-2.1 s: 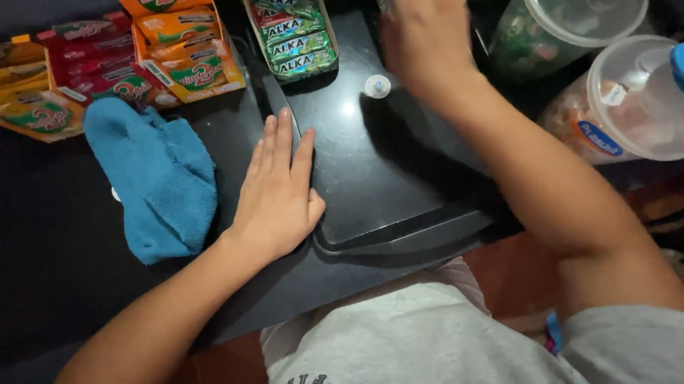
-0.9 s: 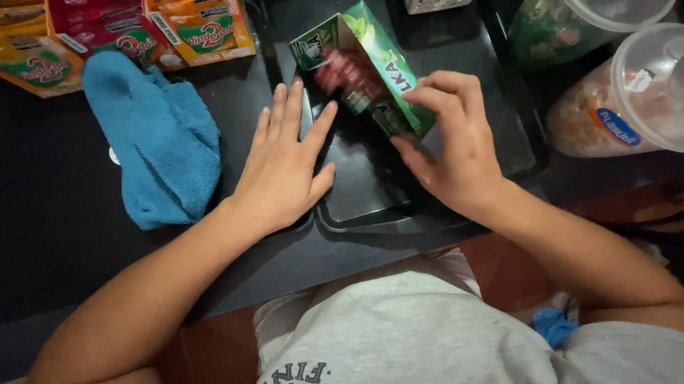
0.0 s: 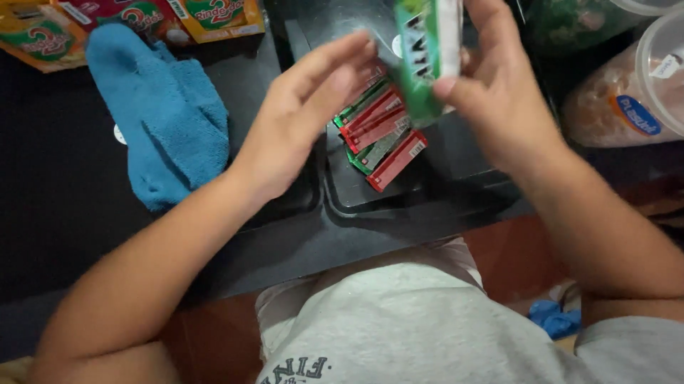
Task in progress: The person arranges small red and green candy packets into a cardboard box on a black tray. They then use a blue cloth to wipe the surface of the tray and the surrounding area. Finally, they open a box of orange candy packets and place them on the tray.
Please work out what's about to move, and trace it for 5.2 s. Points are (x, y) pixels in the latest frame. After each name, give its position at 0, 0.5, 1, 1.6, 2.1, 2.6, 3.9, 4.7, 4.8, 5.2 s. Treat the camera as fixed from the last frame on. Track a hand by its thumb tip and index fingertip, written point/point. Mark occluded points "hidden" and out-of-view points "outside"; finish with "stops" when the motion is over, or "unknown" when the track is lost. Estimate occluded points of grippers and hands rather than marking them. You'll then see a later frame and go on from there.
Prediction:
green ALKA cardboard box: (425, 53) (340, 44) (241, 34) (351, 5) (406, 7) (348, 27) (364, 76) (424, 16) (453, 23) (439, 66)
blue cloth: (162, 119) (162, 119) (385, 47) (387, 27) (437, 65) (450, 60) (411, 91) (486, 40) (500, 59) (505, 113)
red ALKA candy packet: (378, 128) (378, 128) (378, 128) (378, 128) (378, 128) (378, 128) (378, 128) (378, 128) (378, 128) (388, 102)
red ALKA candy packet: (397, 161) (397, 161) (397, 161) (397, 161) (397, 161) (397, 161) (397, 161) (397, 161) (397, 161) (397, 137)
right hand: (434, 85)/outside (221, 202)/(175, 156) (425, 11)/outside (358, 109)/outside outside outside (366, 78)/(346, 63) (438, 72)/(443, 15) (470, 93)/(471, 31) (438, 158)/(455, 97)

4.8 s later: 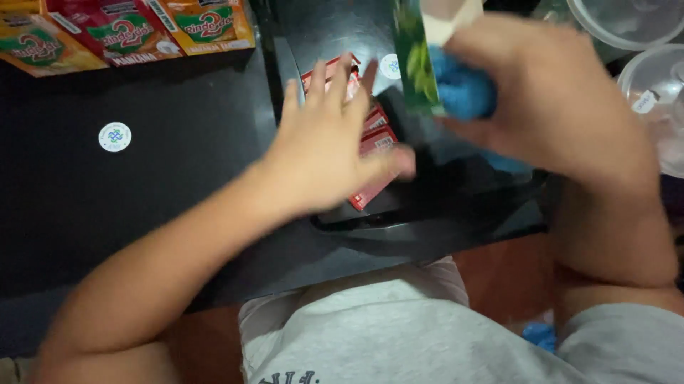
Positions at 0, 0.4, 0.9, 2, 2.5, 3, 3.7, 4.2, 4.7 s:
green ALKA cardboard box: (433, 53) (425, 91) (430, 87) stops
blue cloth: (468, 94) (484, 142) (524, 139) (516, 164) (520, 161) (513, 158) (509, 154) (530, 152) (475, 171)
red ALKA candy packet: (376, 142) (372, 125) (365, 117) hidden (462, 158) (426, 46) (425, 54) stops
red ALKA candy packet: (374, 186) (374, 162) (373, 156) (373, 156) (373, 156) (373, 156) (373, 156) (417, 135) (440, 156)
left hand: (416, 161)/(372, 62) (377, 183)/(386, 107) (337, 115)/(337, 122) (466, 171)/(483, 166) (434, 148)/(460, 148) (396, 35)/(398, 52) (369, 156)/(365, 156) (416, 137)/(407, 145) (433, 158)/(431, 161)
right hand: (447, 123)/(446, 63) (422, 181)/(439, 122) (499, 162)/(547, 113) (438, 192)/(493, 133) (492, 162)/(513, 148) (494, 149)/(522, 138) (535, 149)/(524, 144) (579, 160)/(561, 128) (440, 168)/(452, 174)

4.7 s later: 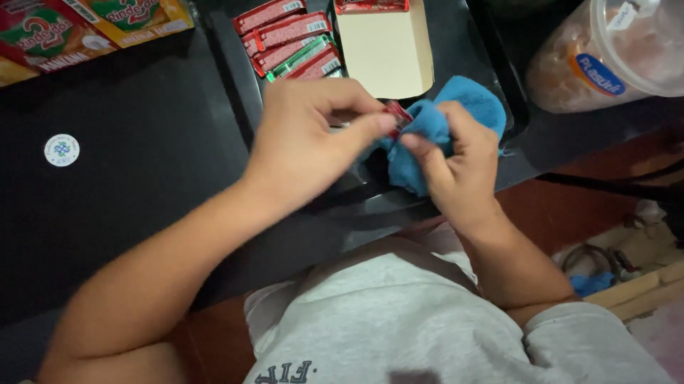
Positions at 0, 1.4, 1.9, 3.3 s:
blue cloth: (444, 128) (509, 89) (514, 81) (470, 103)
red ALKA candy packet: (393, 115) (394, 17) (417, 23) (382, 3)
red ALKA candy packet: (292, 30) (292, 30) (292, 30) (299, 16)
left hand: (391, 120)/(390, 123) (344, 9)/(346, 15) (384, 33)/(393, 8) (294, 31)/(283, 19)
right hand: (406, 130)/(421, 135) (430, 122)/(428, 100) (443, 114)/(442, 90) (434, 100)/(424, 81)

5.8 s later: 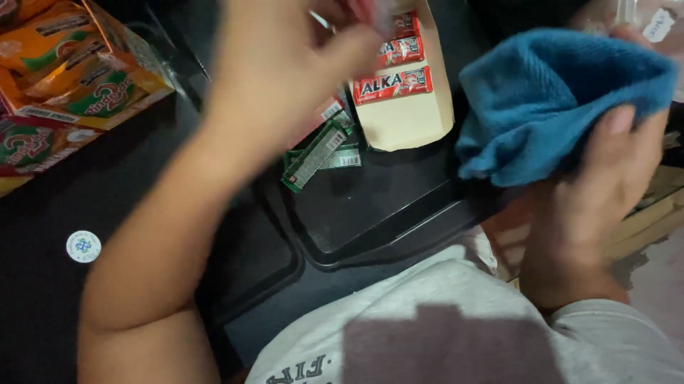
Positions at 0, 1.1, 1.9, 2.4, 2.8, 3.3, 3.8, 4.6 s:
blue cloth: (556, 105) (526, 119) (511, 108) (530, 113) (509, 111) (479, 97) (489, 105) (503, 97)
red ALKA candy packet: (366, 13) (438, 87) (409, 103) (397, 99) stops
red ALKA candy packet: (256, 83) (256, 83) (256, 83) (279, 62) (333, 68) (469, 84) (452, 130) (418, 124)
left hand: (394, 70)/(400, 64) (399, 72)/(408, 88) (384, 88)/(385, 93) (282, 85)/(249, 71) unknown
right hand: (614, 123)/(630, 43) (525, 101)/(532, 107) (428, 155)/(425, 137) (539, 113)/(569, 83) (529, 119)/(556, 65) (459, 161)/(476, 92) (467, 185)/(472, 93) (503, 95)/(508, 79)

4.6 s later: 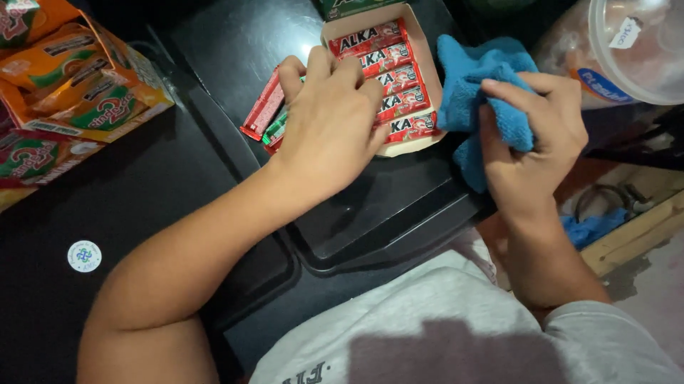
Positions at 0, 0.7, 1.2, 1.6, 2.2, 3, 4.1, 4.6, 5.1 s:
blue cloth: (486, 101) (488, 102) (486, 108) (473, 92) (509, 117) (462, 113) (494, 126) (490, 118) (476, 104)
red ALKA candy packet: (406, 128) (391, 129) (384, 123) stops
red ALKA candy packet: (264, 107) (264, 107) (289, 58) (350, 87) (467, 143) (384, 28) (378, 24) stops
red ALKA candy packet: (298, 129) (298, 129) (298, 129) (298, 129) (298, 129) (298, 129) (298, 129) (309, 107) (305, 89)
left hand: (388, 123)/(362, 99) (386, 136)/(378, 118) (280, 70)/(267, 70) (425, 130)/(432, 101) (447, 150)/(468, 119) (346, 50)/(352, 63) (301, 62)/(312, 46) (300, 96)/(275, 97) (272, 84)/(280, 79)
right hand: (487, 99)/(490, 84) (426, 144)/(438, 122) (490, 122)/(507, 71) (405, 169)/(435, 97) (479, 162)/(526, 122) (426, 160)/(422, 125) (475, 144)/(470, 103) (443, 136)/(443, 98) (481, 115)/(501, 65)

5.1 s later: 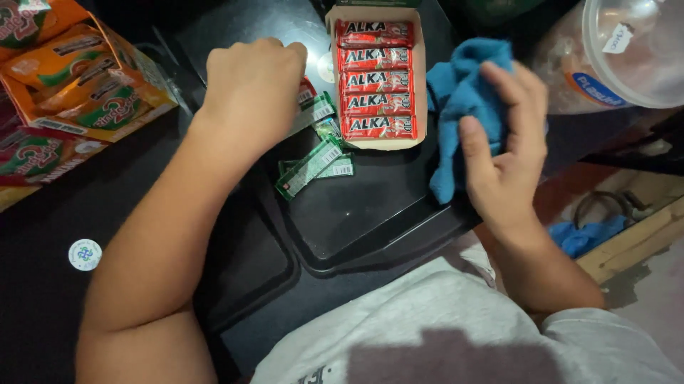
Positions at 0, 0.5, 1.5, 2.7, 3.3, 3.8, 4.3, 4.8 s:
blue cloth: (468, 107) (478, 103) (481, 134) (467, 123) (463, 112) (481, 128) (471, 130) (475, 128)
red ALKA candy packet: (302, 92) (386, 78) (421, 55) (367, 52) stops
green ALKA candy packet: (310, 113) hidden hidden (307, 110) (448, 112) (460, 143) (423, 121) (383, 77)
left hand: (271, 88)/(279, 82) (394, 83)/(390, 72) (370, 48)/(364, 50) (286, 119)/(276, 95) (405, 151)/(399, 154) (453, 166)/(476, 137) (404, 131)/(401, 117) (355, 72)/(357, 53)
right hand: (473, 118)/(492, 69) (485, 142)/(510, 84) (502, 132)/(510, 141) (489, 124)/(494, 119) (466, 182)/(538, 72) (442, 168)/(465, 103) (439, 145)/(445, 143) (463, 128)/(480, 154)

